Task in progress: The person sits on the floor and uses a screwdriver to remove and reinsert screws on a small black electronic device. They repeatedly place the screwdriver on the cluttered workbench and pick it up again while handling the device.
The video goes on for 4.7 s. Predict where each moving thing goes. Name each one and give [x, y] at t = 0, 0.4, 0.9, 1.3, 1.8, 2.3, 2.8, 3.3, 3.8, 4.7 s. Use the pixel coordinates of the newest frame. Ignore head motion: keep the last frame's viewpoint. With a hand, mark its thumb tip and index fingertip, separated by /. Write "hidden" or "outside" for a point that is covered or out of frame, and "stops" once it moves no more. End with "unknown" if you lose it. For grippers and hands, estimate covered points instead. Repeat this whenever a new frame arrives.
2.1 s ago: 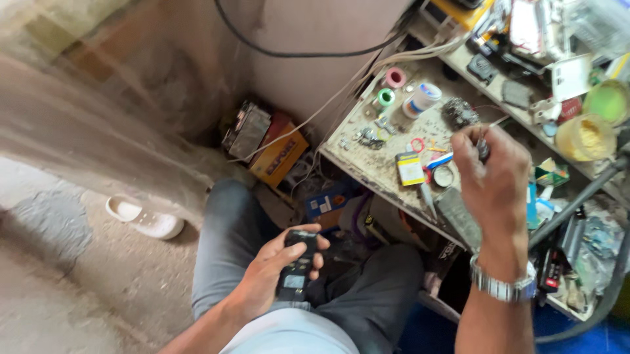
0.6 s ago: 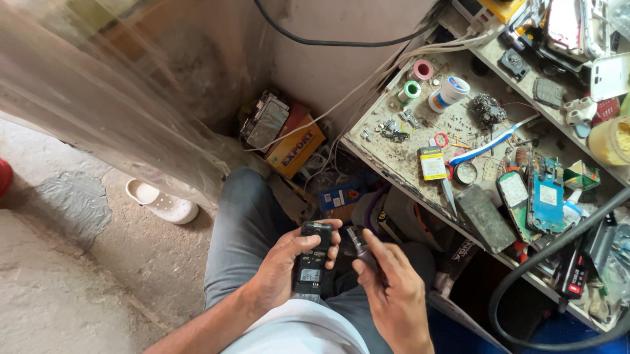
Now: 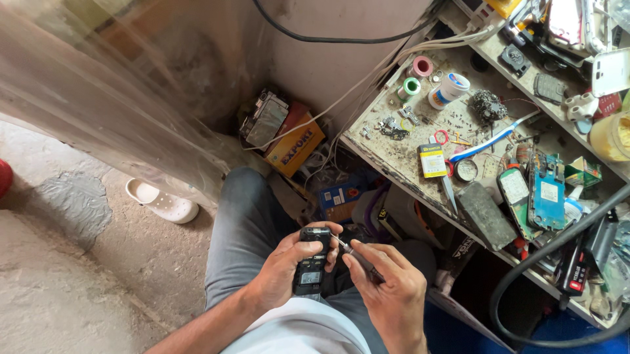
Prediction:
small black mobile phone: [311, 262] [313, 244] [313, 248] [313, 249] [315, 252] stops
small gray precision screwdriver: [362, 262] [354, 256] [349, 258] [348, 260] [349, 261] [352, 269] [354, 269] [356, 267] [351, 262] [348, 262]
left hand: [317, 245]/[338, 230] [323, 252]/[337, 229] [322, 253]/[336, 228] [320, 256]/[336, 227] stops
right hand: [347, 258]/[355, 241] [344, 260]/[351, 246] [345, 263]/[356, 248] [346, 261]/[348, 253] [346, 265]/[347, 248] [347, 268]/[344, 259] [348, 267]/[341, 258] [350, 266]/[343, 254] stops

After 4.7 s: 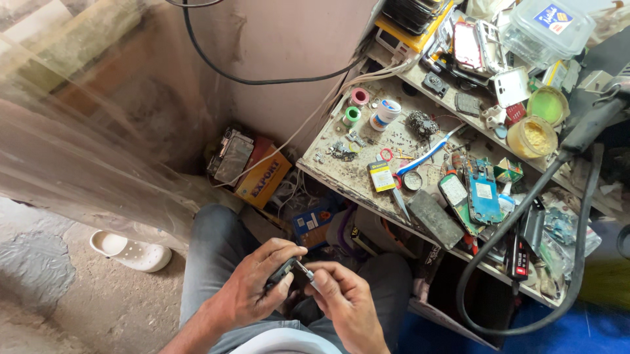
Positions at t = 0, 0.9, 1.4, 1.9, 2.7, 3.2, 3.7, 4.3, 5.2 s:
small black mobile phone: [281, 272] [278, 272] [280, 272] [267, 261] [244, 288] [226, 294] stops
small gray precision screwdriver: [312, 278] [311, 276] [311, 276] [319, 278] [377, 262] [372, 188] [380, 179] [401, 197] [418, 191]
left hand: [284, 279]/[300, 248] [281, 278]/[297, 247] [283, 280]/[298, 248] [287, 259]/[289, 254] [254, 260]/[257, 261] [237, 269]/[238, 268] stops
right hand: [317, 278]/[308, 268] [314, 274]/[306, 270] [312, 277]/[309, 270] [315, 282]/[310, 270] [362, 257]/[360, 253] [356, 179]/[359, 172] [368, 171]/[372, 167] [408, 168]/[405, 150] [418, 163]/[423, 142]

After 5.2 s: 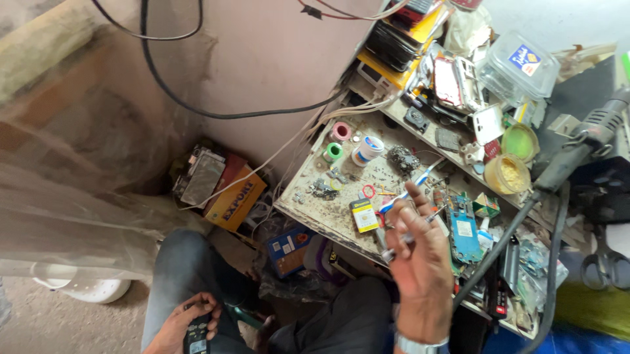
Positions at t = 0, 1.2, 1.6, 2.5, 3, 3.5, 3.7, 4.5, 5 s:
small gray precision screwdriver: [407, 239] [459, 119] [461, 120] [460, 116] [364, 213] [344, 210] [343, 206] [402, 216] [404, 216]
right hand: [407, 211]/[411, 183] [444, 112]/[447, 102] [441, 118]/[452, 103] [437, 110]/[444, 103] [345, 210]/[343, 201] [330, 207]/[335, 202] [334, 204]/[341, 197] [391, 197]/[389, 181] [390, 202]/[394, 178]

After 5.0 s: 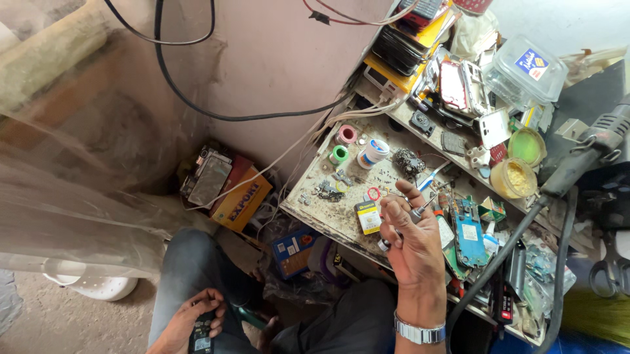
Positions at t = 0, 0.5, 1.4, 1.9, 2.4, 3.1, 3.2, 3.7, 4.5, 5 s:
small gray precision screwdriver: [409, 220] [410, 223] [409, 230] [428, 184] [409, 178] [352, 211] [354, 212] [427, 224] stops
right hand: [395, 206]/[400, 183] [400, 204]/[398, 188] [409, 202]/[414, 186] [408, 173]/[420, 161] [391, 175]/[402, 163] [340, 211]/[346, 205] [342, 211]/[349, 205] [421, 200]/[430, 193] [420, 210]/[433, 190] [427, 201]/[434, 185]

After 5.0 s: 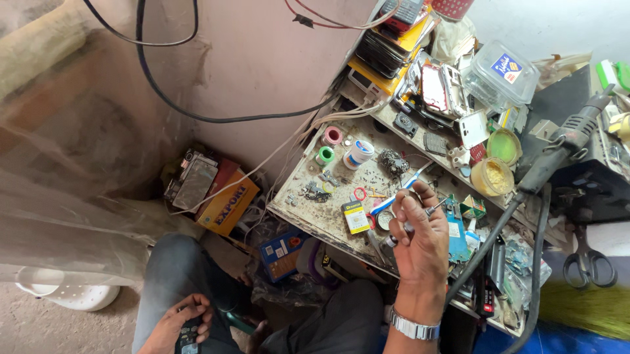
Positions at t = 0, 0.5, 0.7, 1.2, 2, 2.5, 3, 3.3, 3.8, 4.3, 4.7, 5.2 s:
small gray precision screwdriver: [413, 223] [399, 180] [395, 179] [411, 180] [399, 180] [347, 220] [335, 214] [394, 201] [402, 207] [405, 206] [406, 181] [366, 212]
right hand: [409, 201]/[416, 186] [387, 178]/[394, 168] [385, 179]/[390, 169] [399, 175]/[398, 168] [385, 178]/[390, 164] [326, 220]/[328, 210] [328, 213]/[333, 208] [370, 191]/[373, 186] [383, 194]/[398, 174] [382, 196]/[401, 172] [389, 179]/[403, 162] [347, 205]/[349, 196]

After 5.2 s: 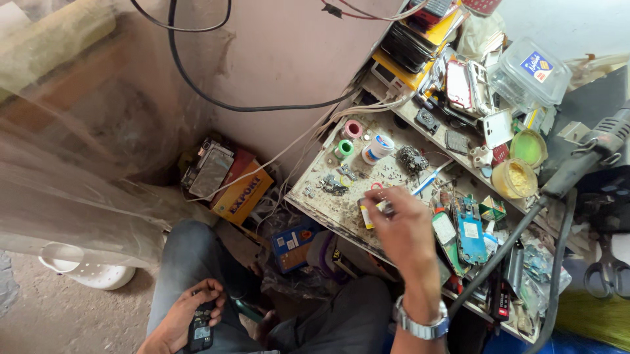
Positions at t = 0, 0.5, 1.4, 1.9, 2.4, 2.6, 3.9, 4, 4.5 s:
small gray precision screwdriver: [387, 208] [349, 214] [355, 208] [416, 206] [412, 214] [420, 212] [355, 222] [352, 220] [411, 219]
right hand: [367, 200]/[369, 191] [334, 211]/[342, 206] [344, 204]/[352, 199] [397, 190]/[398, 182] [411, 196]/[405, 175] [416, 188]/[416, 167] [335, 219]/[339, 210] [334, 214]/[340, 209] [407, 193]/[407, 184]

